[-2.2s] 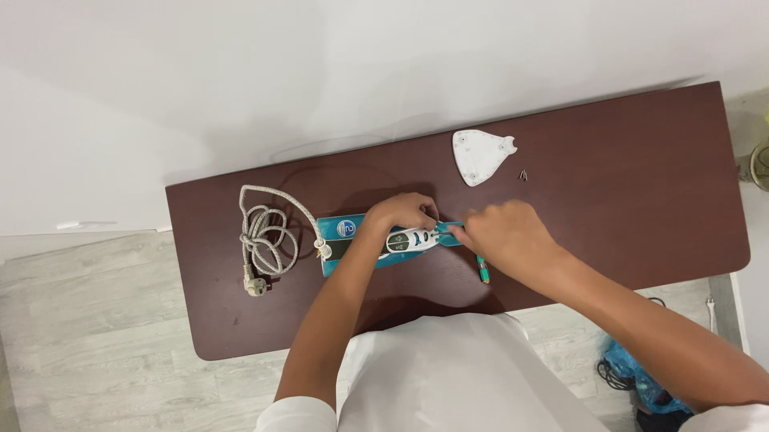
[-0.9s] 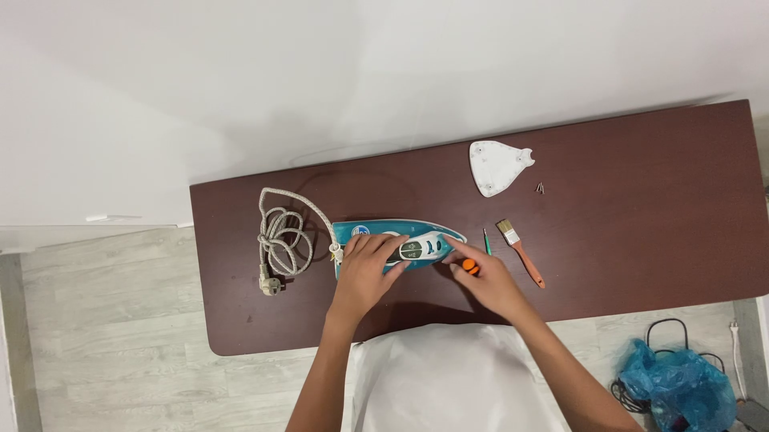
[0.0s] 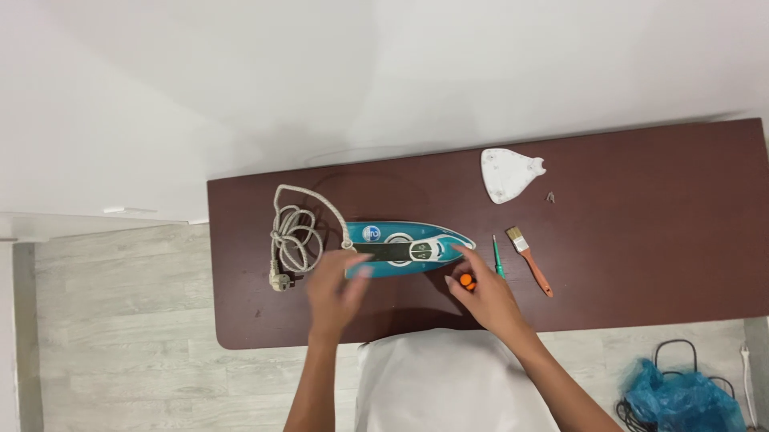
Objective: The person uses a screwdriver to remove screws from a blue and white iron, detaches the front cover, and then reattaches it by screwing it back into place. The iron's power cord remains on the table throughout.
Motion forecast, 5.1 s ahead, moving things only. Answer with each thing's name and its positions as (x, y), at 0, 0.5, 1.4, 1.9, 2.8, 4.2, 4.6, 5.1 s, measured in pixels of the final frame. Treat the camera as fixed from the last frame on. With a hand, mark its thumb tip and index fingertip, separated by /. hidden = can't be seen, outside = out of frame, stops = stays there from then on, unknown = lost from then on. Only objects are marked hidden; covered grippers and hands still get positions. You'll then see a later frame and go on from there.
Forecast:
blue and white iron: (404, 248) (399, 252) (391, 232) (394, 231) (399, 231) (390, 226) stops
orange and black screwdriver: (469, 283) (420, 289) (411, 227) (452, 200) (553, 159) (496, 264) (491, 267) (475, 264)
white plastic iron cover: (508, 173) (508, 173) (508, 173) (508, 173) (511, 175) (461, 255) (460, 258) (449, 257)
left hand: (370, 269)/(368, 257) (376, 258)/(380, 241) (413, 277)/(390, 239) (424, 255)/(395, 227) (393, 291)/(378, 272) (432, 253)/(400, 242) (434, 256)/(401, 242) (441, 285)/(403, 249)
right hand: (449, 286)/(454, 247) (398, 296)/(400, 264) (397, 244)/(389, 238) (426, 208)/(423, 200) (534, 173)/(537, 163) (471, 266)/(482, 256) (469, 265)/(479, 254) (441, 267)/(461, 234)

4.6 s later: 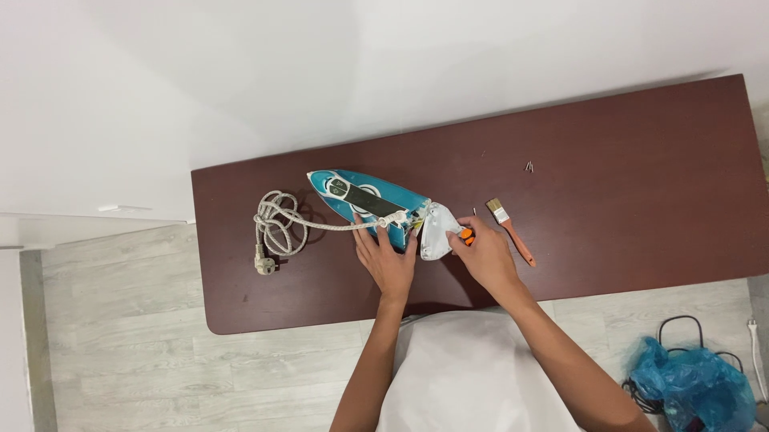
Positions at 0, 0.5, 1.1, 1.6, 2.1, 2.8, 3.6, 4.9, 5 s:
orange and black screwdriver: (469, 238) (450, 234) (434, 228) (437, 225) (431, 227) (431, 227) (427, 227) (453, 233) (454, 233)
white plastic iron cover: (437, 230) (421, 228) (408, 225) (417, 221) (417, 221) (417, 220) (406, 218) (448, 224) (449, 226)
left hand: (414, 232)/(380, 220) (422, 261)/(382, 226) (414, 250)/(385, 226) (413, 249)/(384, 226) (414, 250)/(382, 225) (414, 250)/(383, 227) (413, 252)/(384, 224) (402, 229)/(397, 210) (401, 228)/(396, 212)
right hand: (446, 237)/(457, 226) (415, 238)/(437, 207) (402, 246)/(424, 199) (404, 246)/(430, 190) (402, 251)/(430, 192) (405, 250)/(427, 191) (397, 244)/(426, 190) (424, 254)/(439, 197) (426, 256)/(441, 199)

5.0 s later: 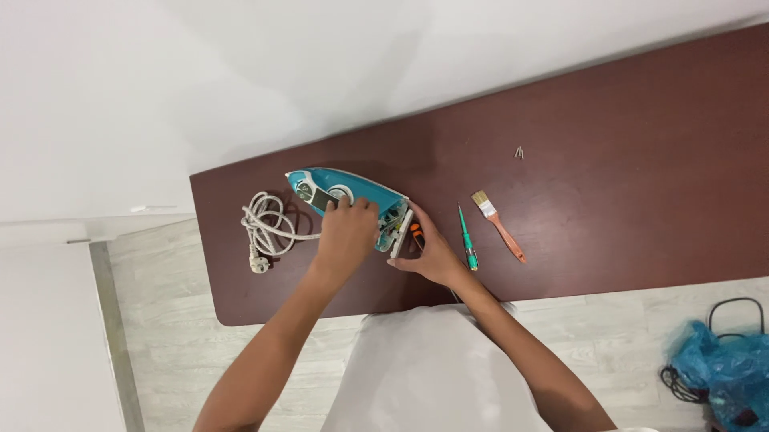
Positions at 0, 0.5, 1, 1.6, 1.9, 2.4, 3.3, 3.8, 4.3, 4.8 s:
blue and white iron: (348, 203) (344, 204) (337, 205) (328, 208) (328, 208) (327, 206) (328, 202) stops
orange and black screwdriver: (418, 236) (413, 237) (407, 236) (400, 238) (397, 239) (389, 236) (390, 228) (387, 231) (395, 229) (390, 222)
white plastic iron cover: (401, 234) (397, 236) (391, 234) (383, 235) (380, 236) (374, 232) (376, 227) (375, 227) (379, 226) (374, 220)
green tester screwdriver: (467, 240) (467, 240) (467, 240) (467, 240) (467, 240) (467, 240) (467, 240) (467, 240) (454, 237) (440, 247)
left hand: (372, 229)/(367, 212) (360, 228)/(361, 225) (367, 226)/(368, 218) (333, 233)/(326, 215) (351, 275)/(325, 240) (382, 252)/(351, 203) (377, 231)/(356, 202) (375, 230)/(355, 202) (375, 232)/(355, 202) (371, 226)/(351, 197)
right hand: (386, 262)/(407, 200) (382, 265)/(401, 201) (377, 261)/(398, 199) (369, 263)/(393, 199) (364, 260)/(396, 201) (363, 259)/(387, 200) (365, 260)/(390, 199) (362, 260)/(393, 197) (376, 262)/(396, 198) (374, 254)/(389, 190)

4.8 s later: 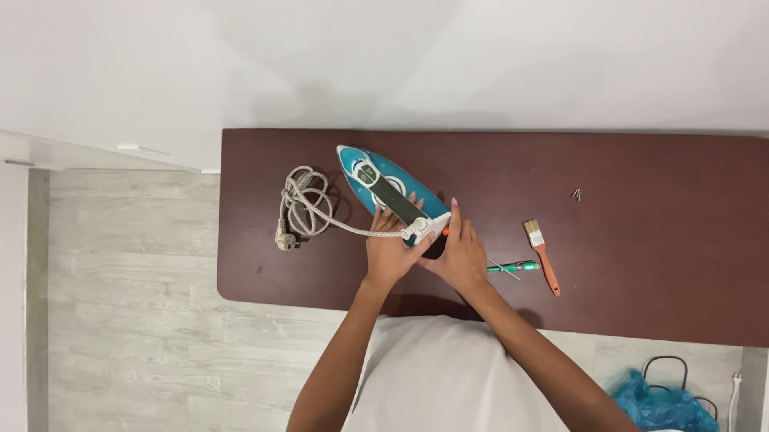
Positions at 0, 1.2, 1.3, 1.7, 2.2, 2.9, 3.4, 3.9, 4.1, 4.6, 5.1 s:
orange and black screwdriver: (446, 232) (476, 210) (503, 213) (611, 224) (600, 207) (461, 243) (453, 237) (456, 238) (458, 236) (482, 245) (512, 271)
small metal screw: hidden hidden hidden hidden (578, 200) (434, 239) (427, 235) (428, 234) (428, 234) hidden hidden
right hand: (419, 259)/(455, 201) (451, 226)/(445, 197) (477, 220)/(475, 193) (585, 216)/(593, 206) (582, 206)/(587, 200) (441, 244)/(439, 238) (431, 236)/(430, 230) (432, 236)/(432, 233) (430, 237)/(432, 232) (457, 234)/(456, 233) (541, 274)/(535, 270)

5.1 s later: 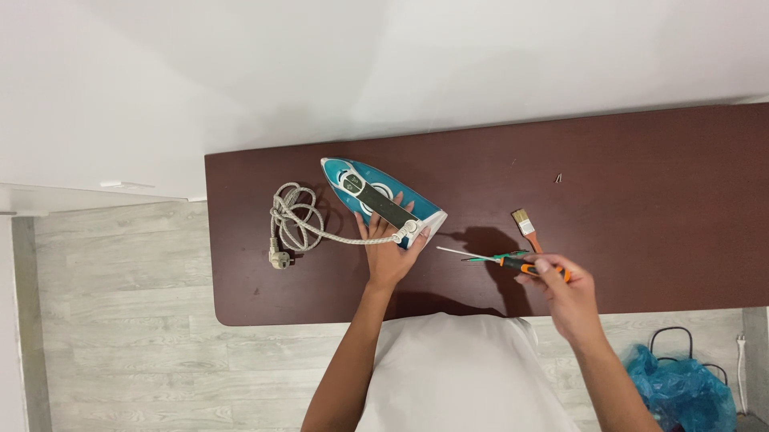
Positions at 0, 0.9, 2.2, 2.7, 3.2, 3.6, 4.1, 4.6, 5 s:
orange and black screwdriver: (509, 262) (486, 268) (480, 274) (477, 276) stops
right hand: (538, 261)/(531, 258) (503, 275)/(500, 267) (496, 275)/(488, 291) (489, 277)/(480, 280) (467, 291)/(475, 276) (469, 287)/(482, 269) (472, 289)/(481, 279) (477, 278)/(471, 287) (478, 274)/(472, 287)

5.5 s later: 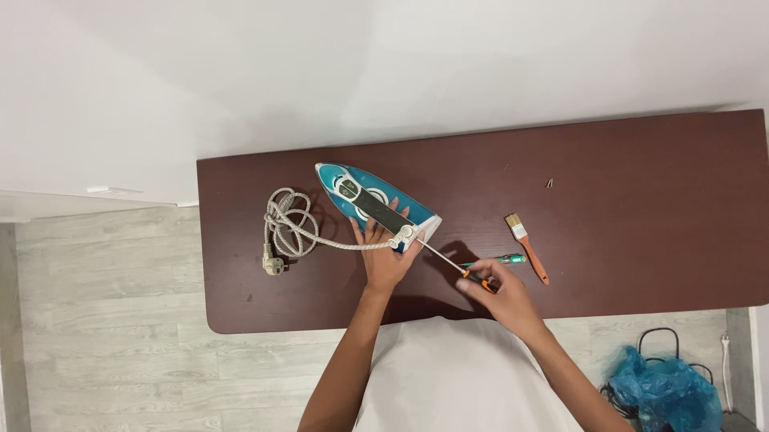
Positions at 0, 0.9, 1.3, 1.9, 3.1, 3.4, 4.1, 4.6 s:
right hand: (461, 285)/(470, 270) (462, 274)/(454, 277) (462, 276)/(450, 272) (460, 276)/(456, 271) (466, 275)/(469, 263) (463, 271)/(464, 274) (462, 262)/(460, 278) (462, 272)/(454, 270)

